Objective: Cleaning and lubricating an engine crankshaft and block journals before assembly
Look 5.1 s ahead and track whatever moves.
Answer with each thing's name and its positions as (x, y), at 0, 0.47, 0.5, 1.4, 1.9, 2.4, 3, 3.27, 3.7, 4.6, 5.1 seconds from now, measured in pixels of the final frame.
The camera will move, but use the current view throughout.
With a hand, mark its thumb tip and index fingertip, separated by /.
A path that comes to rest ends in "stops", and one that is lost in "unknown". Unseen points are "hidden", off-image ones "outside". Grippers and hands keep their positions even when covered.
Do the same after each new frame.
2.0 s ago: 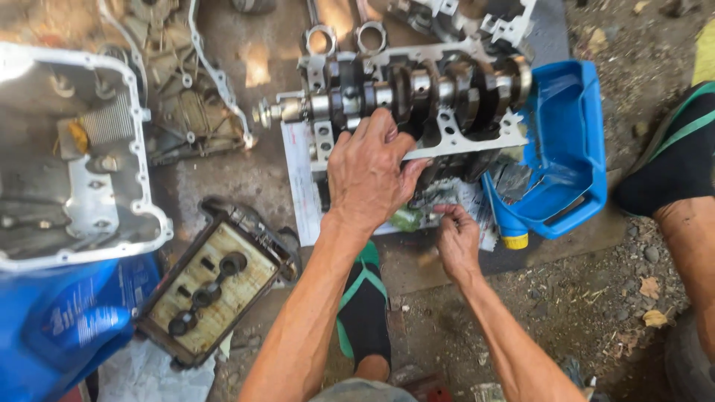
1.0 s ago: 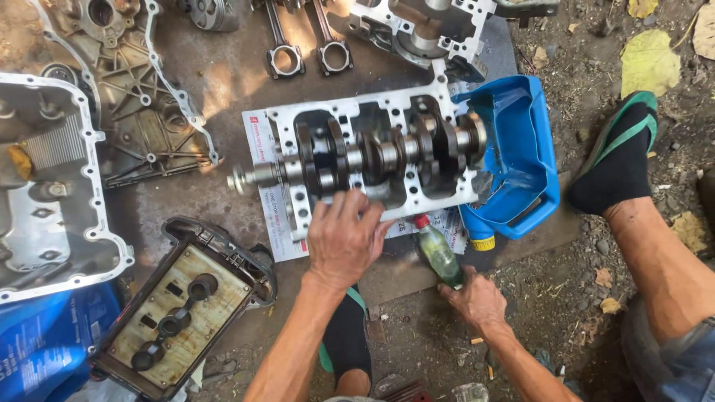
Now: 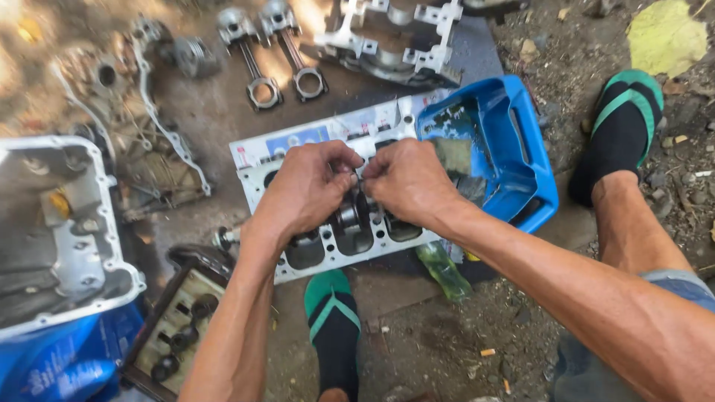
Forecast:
curved metal thrust washer: (359, 173) (355, 183) (355, 183) hidden hidden (364, 163) (368, 160) (365, 159) (338, 142) hidden hidden
left hand: (345, 181)/(356, 170) (351, 186)/(363, 173) (351, 188)/(363, 173) (370, 218)/(365, 179) (376, 212)/(372, 168) (366, 179)/(358, 168) (364, 170)/(357, 162) (367, 167)/(359, 165) (335, 201)/(329, 178) (361, 281)/(353, 251) (400, 287)/(380, 239)
right hand: (366, 185)/(364, 182) (361, 183)/(357, 189) (362, 182)/(357, 188) (403, 175)/(401, 165) (398, 176)/(394, 169) (389, 178)/(380, 182) (381, 182)/(378, 178) (381, 182)/(379, 179) (362, 146)/(357, 145) (344, 168)/(338, 169) (349, 177)/(359, 172)

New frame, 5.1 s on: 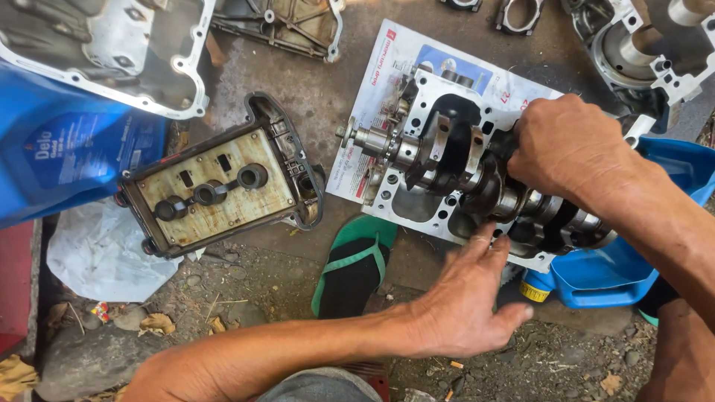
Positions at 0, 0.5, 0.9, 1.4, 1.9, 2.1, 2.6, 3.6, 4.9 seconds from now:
left hand: (512, 308)/(503, 237) (514, 251)/(467, 218) (527, 240)/(524, 251) (528, 245)/(494, 218) (537, 244)/(528, 238) (535, 254)/(514, 225) (537, 241)/(537, 253) (539, 230)/(541, 238) (527, 236)/(517, 205)
right hand: (533, 156)/(539, 155) (538, 155)/(531, 147) (530, 158)/(521, 160) (518, 149)/(531, 175) (533, 168)/(532, 170) (530, 162)/(540, 166) (530, 157)/(532, 160) (519, 169)/(550, 189) (514, 150)/(543, 165)

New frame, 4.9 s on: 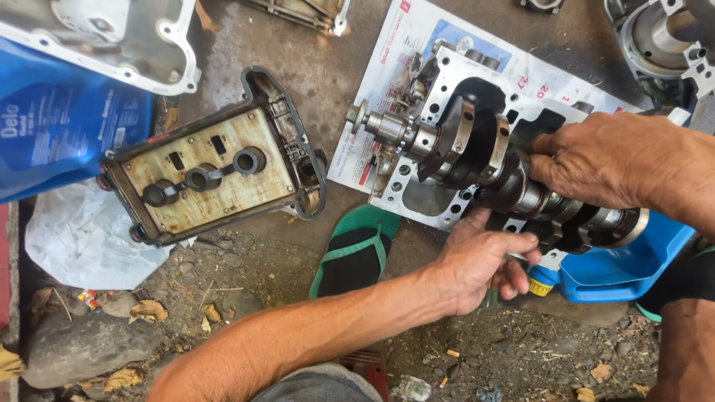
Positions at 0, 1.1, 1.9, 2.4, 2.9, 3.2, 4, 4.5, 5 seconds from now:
left hand: (535, 243)/(522, 211) (517, 249)/(504, 217) (516, 244)/(504, 220) (511, 244)/(489, 221) (512, 248)/(468, 213) (518, 258)/(471, 205) (515, 263)/(475, 210) (526, 261)/(477, 215) (518, 267)/(469, 216)
right hand: (524, 156)/(550, 172) (526, 161)/(548, 192) (524, 177)/(539, 188) (509, 164)/(531, 189) (515, 160)/(533, 181) (517, 157)/(537, 180) (522, 165)/(530, 181) (533, 152)/(538, 169) (609, 271)/(622, 197)

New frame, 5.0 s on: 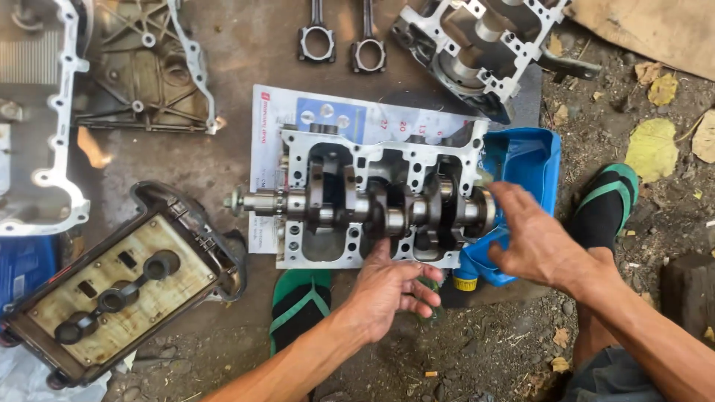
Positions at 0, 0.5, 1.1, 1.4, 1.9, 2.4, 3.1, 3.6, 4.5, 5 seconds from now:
steel crankshaft: (369, 209) (370, 209) (363, 198) (362, 194) (375, 204) stops
left hand: (423, 266)/(381, 232) (422, 267)/(368, 238) (417, 266)/(373, 236) (422, 265)/(378, 233) (468, 249)/(468, 245) (494, 260)/(481, 246) (502, 283)/(470, 251) (458, 272)/(412, 235) (433, 268)/(391, 226) (429, 256)/(385, 221)
right hand: (497, 243)/(485, 180) (476, 199)/(468, 170) (485, 192)/(466, 168) (485, 184)/(470, 163) (276, 163)/(325, 99) (325, 107)/(342, 101) (327, 93)/(340, 113) (337, 116)/(338, 120) (351, 171)/(361, 149) (344, 168)/(360, 146)

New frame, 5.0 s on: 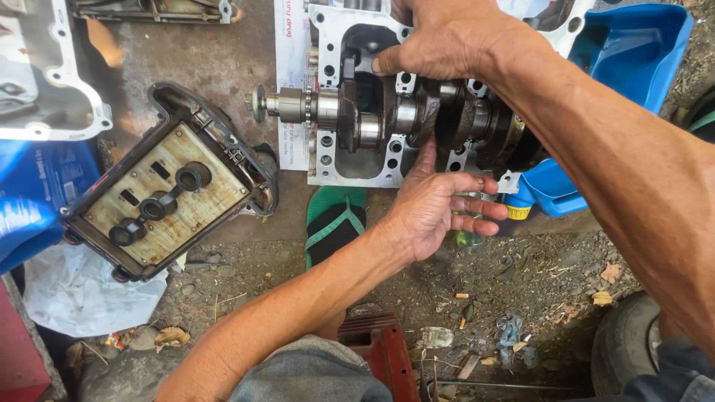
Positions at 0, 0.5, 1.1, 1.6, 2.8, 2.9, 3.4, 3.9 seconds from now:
steel crankshaft: (408, 115) (408, 115) (408, 115) (408, 115) (408, 115) (408, 115) (408, 115) (395, 139)
left hand: (477, 183)/(425, 142) (479, 171)/(457, 142) (480, 172)/(462, 150) (476, 163)/(484, 175) (462, 176)/(471, 160) (464, 172)/(476, 171) (510, 174)/(510, 193) (470, 178)/(439, 145)
right hand: (381, 70)/(402, 41) (380, 80)/(403, 48) (385, 81)/(405, 52) (386, 66)/(469, 91) (457, 146)/(432, 39) (456, 148)/(436, 25) (421, 127)/(420, 1) (240, 125)/(234, 134)

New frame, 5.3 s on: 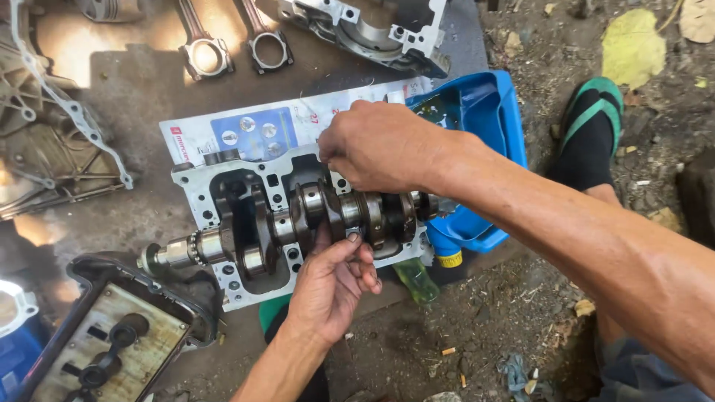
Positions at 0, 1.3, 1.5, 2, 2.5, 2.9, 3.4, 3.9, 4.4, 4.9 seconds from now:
steel crankshaft: (296, 226) (296, 226) (296, 226) (296, 226) (331, 198) (341, 197) (328, 201) (332, 198) (343, 196) (344, 199)
left hand: (351, 240)/(350, 231) (358, 248)/(344, 219) (342, 281)/(354, 253) (351, 205)/(336, 144) (353, 233)/(318, 169) (350, 231)/(335, 168) (338, 238)/(333, 176) (336, 236)/(338, 177) (361, 206)/(342, 157) (337, 164)/(345, 155)
right hand: (343, 160)/(336, 165) (345, 184)/(348, 178) (352, 179)/(363, 177) (375, 43)/(369, 41) (435, 164)/(438, 178) (361, 271)/(350, 299) (321, 287)/(317, 266) (332, 275)/(328, 246) (327, 279)/(327, 247) (308, 286)/(310, 253)

